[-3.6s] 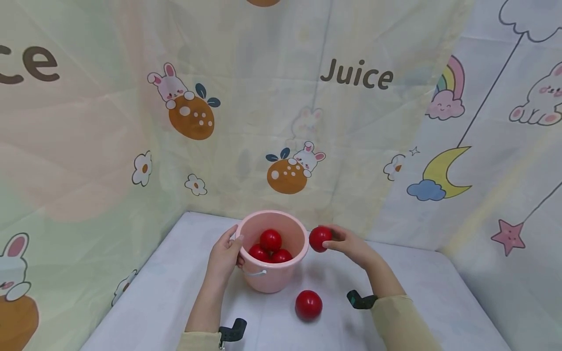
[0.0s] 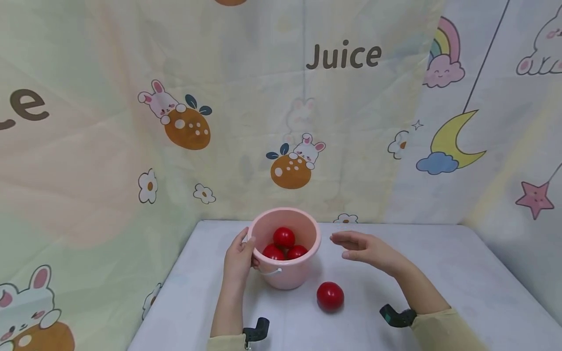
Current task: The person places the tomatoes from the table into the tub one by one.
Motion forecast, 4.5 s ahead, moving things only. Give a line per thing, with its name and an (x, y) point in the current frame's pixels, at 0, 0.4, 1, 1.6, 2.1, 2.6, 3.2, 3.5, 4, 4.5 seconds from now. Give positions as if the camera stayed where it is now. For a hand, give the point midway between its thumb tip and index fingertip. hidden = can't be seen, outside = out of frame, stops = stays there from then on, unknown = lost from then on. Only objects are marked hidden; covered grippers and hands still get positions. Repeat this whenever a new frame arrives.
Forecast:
red tomato: (330, 296) (330, 296) (331, 296) (331, 297) (332, 297) (332, 293) (333, 226) (305, 208) (275, 217) hidden
right hand: (337, 246) (339, 282) (337, 297) (334, 297) (334, 296) (336, 291) (335, 226) (308, 208) (277, 216) unknown

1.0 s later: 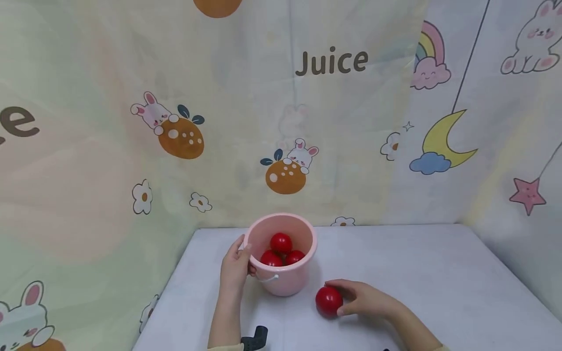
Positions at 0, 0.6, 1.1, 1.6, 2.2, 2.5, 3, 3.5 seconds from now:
red tomato: (328, 300) (329, 301) (330, 301) (330, 297) (327, 229) (299, 212) (270, 223) hidden
right hand: (334, 301) (332, 301) (332, 300) (333, 295) (330, 229) (302, 212) (272, 221) unknown

